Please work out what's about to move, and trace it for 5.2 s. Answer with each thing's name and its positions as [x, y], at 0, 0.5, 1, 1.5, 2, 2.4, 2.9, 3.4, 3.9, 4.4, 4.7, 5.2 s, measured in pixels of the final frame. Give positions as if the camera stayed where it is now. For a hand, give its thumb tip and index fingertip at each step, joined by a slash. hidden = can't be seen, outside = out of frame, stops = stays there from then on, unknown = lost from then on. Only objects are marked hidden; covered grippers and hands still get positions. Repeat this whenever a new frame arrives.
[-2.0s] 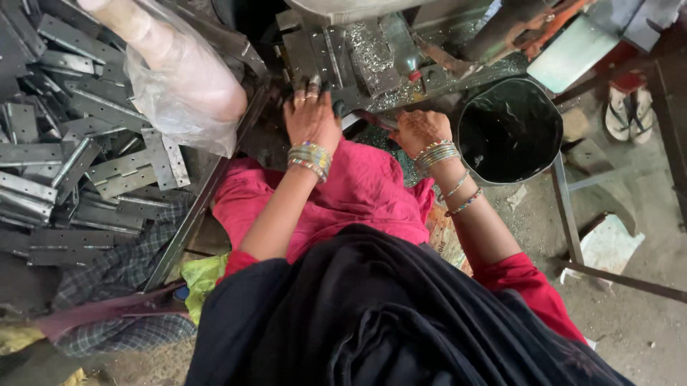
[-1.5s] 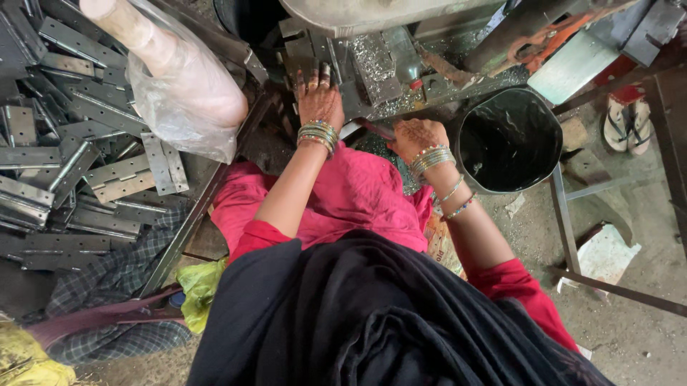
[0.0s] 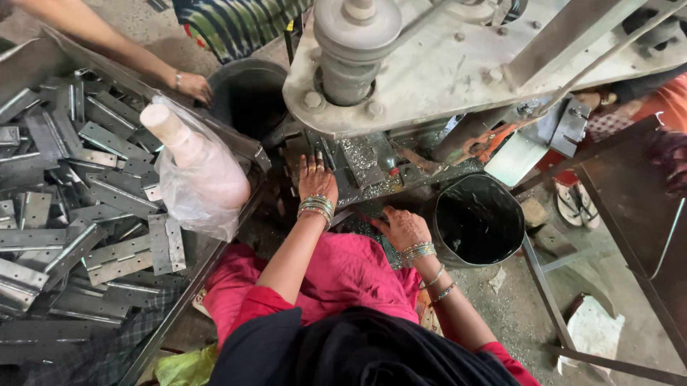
metal lever handle: [365, 218] [370, 216] [372, 216] [366, 216] [378, 203] [378, 203] [370, 204] [365, 204] [369, 202] [368, 201] [363, 203] [358, 206]
right hand: [372, 222]/[387, 216] [380, 219]/[392, 209] [374, 220]/[387, 212] [374, 219]/[387, 215] [385, 223]/[386, 173] [432, 171]/[417, 165] [381, 211]/[391, 207] [373, 216]/[388, 209] [376, 215]/[387, 205] [377, 213]/[390, 205] [373, 216]/[385, 206] [369, 222]/[382, 212]

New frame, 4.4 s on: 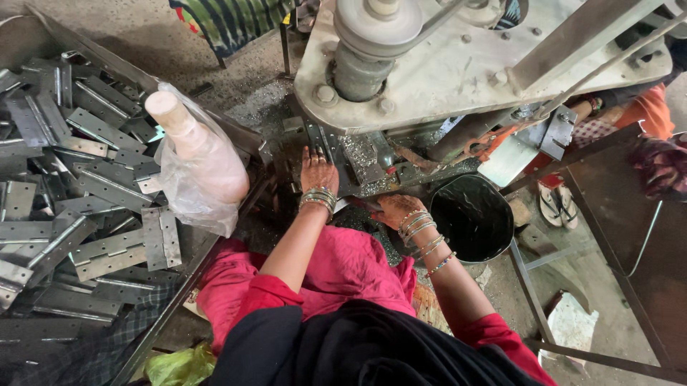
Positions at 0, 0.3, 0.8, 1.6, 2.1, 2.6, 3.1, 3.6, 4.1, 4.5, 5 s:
dark steel hinge: [324, 145] [319, 148] [316, 150] [315, 144] [315, 144] [311, 126] stops
left hand: [331, 166]/[324, 155] [326, 169]/[320, 168] [318, 172]/[312, 163] [320, 158]/[313, 154] [321, 179]/[320, 171] [275, 214]/[267, 195] [145, 280]/[102, 276] [161, 272]/[106, 272] [140, 264]/[78, 266] [136, 266]/[86, 267] [109, 261]/[85, 256]
right hand: [372, 217]/[384, 209] [368, 220]/[380, 210] [365, 225]/[377, 216] [368, 218]/[379, 211] [366, 190]/[375, 186] [377, 172]/[380, 168] [396, 189]/[403, 191] [400, 187]/[404, 186] [385, 191]/[391, 193] [377, 192]/[381, 193] [377, 192]/[381, 191]

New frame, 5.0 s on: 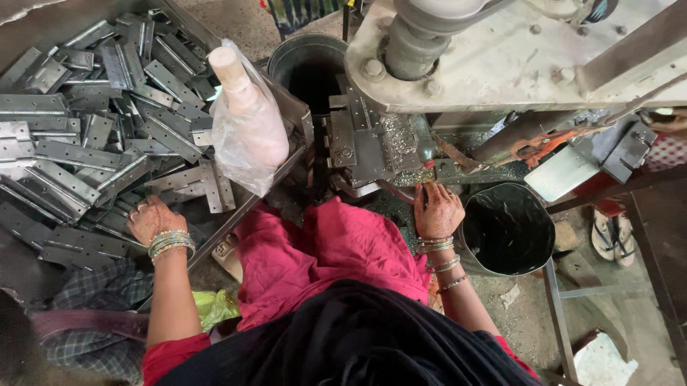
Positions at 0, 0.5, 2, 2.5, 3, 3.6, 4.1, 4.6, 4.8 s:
dark steel hinge: hidden hidden hidden hidden [180, 191] [203, 210] [189, 206] [303, 180] [349, 175]
left hand: [169, 210]/[151, 202] [196, 195]/[164, 177] [177, 196]/[179, 198] [183, 210]/[184, 218] [165, 214]/[162, 206] [230, 231]/[203, 225] [206, 228]/[198, 210] [284, 191]/[287, 171] [362, 196]/[357, 176]

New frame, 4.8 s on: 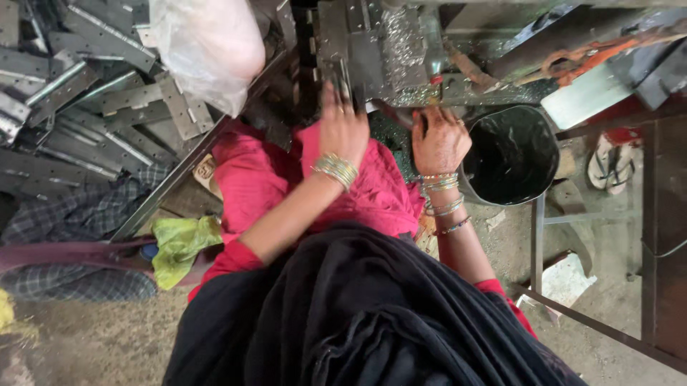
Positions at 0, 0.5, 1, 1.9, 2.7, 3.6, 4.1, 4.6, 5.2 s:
metal lever handle: [395, 116] [399, 121] [396, 136] [396, 148] [400, 146] [396, 116] [404, 129] [395, 121] [393, 143]
dark steel hinge: [342, 84] [365, 61] [369, 62] [365, 44] [362, 16] [364, 35] [372, 44] [367, 74] [367, 64]
left hand: [357, 111]/[352, 86] [368, 93]/[359, 78] [371, 97]/[363, 81] [373, 80]/[364, 71] [364, 37]/[355, 25] [357, 82]/[354, 80] [389, 65]/[385, 58] [365, 110]/[359, 99] [366, 89]/[361, 77]
right hand: [416, 112]/[425, 114] [407, 136]/[418, 125] [404, 150]/[421, 150] [400, 164]/[413, 161] [404, 149]/[421, 151] [411, 110]/[423, 108] [418, 108]/[427, 108] [411, 106]/[423, 112] [401, 157]/[414, 160]

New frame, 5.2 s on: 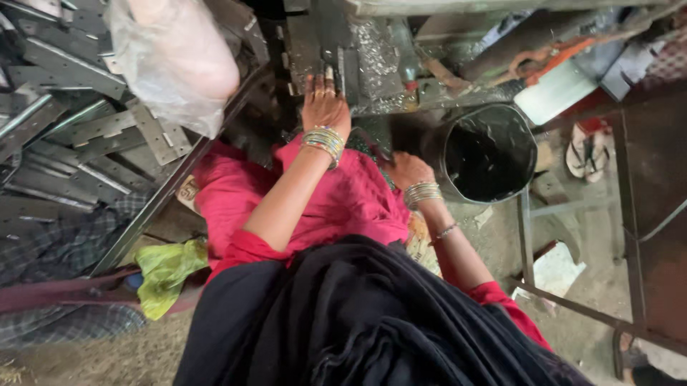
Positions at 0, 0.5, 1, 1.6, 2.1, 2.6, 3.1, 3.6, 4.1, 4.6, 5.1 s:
metal lever handle: [372, 148] [372, 141] [370, 147] [374, 158] [373, 158] [369, 120] [369, 121] [369, 121] [369, 121] [378, 130] [379, 162]
dark steel hinge: [339, 73] [336, 63] [330, 61] [327, 34] [327, 31] hidden hidden hidden hidden hidden hidden
light grey steel hinge: [160, 132] [160, 132] [160, 132] [160, 132] [160, 132] [160, 132] [160, 132] [122, 133] [252, 125] [337, 78] [335, 75]
left hand: [341, 97]/[335, 86] [342, 95]/[333, 75] [323, 80]/[315, 63] [335, 52]/[324, 34] [332, 52]/[323, 40] [324, 61]/[319, 41] [189, 154]/[146, 144] [148, 150]/[123, 137] [234, 125]/[234, 104] [350, 119]/[343, 104] [338, 104]/[331, 92]
right hand: [382, 161]/[395, 163] [381, 156]/[397, 157] [377, 164]/[390, 165] [377, 164]/[393, 162] [372, 171]/[385, 168] [388, 122]/[402, 119] [408, 108]/[411, 111] [401, 102]/[405, 110] [396, 106]/[402, 111] [383, 138]/[396, 130] [378, 175]/[392, 172]

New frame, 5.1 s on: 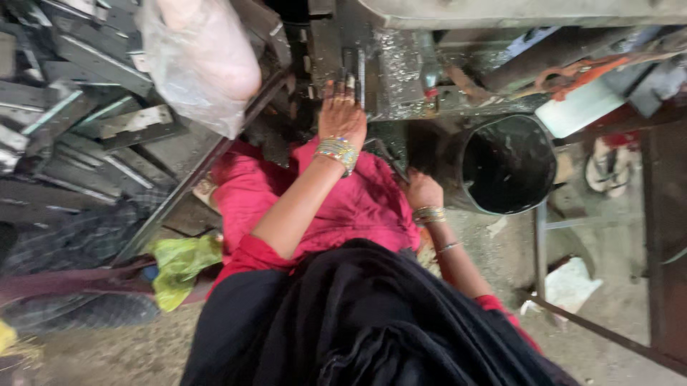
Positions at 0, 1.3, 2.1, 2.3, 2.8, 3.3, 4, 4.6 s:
metal lever handle: [395, 166] [393, 163] [390, 159] [390, 159] [388, 160] [389, 158] [395, 124] [393, 127]
light grey steel hinge: [357, 77] [357, 47] [350, 35] [350, 36] [350, 41] [348, 41] [347, 53] [346, 55]
left hand: [358, 106]/[352, 94] [363, 78]/[357, 63] [354, 55]/[345, 47] [354, 55]/[348, 45] [347, 66]/[344, 56] [349, 63]/[343, 47] [342, 69]/[339, 55] [344, 77]/[345, 60]
right hand: [393, 180]/[408, 177] [394, 173]/[406, 172] [394, 168]/[407, 172] [392, 171]/[406, 174] [392, 174]/[404, 177] [392, 171]/[403, 172] [400, 120]/[409, 124] [401, 121]/[410, 123]

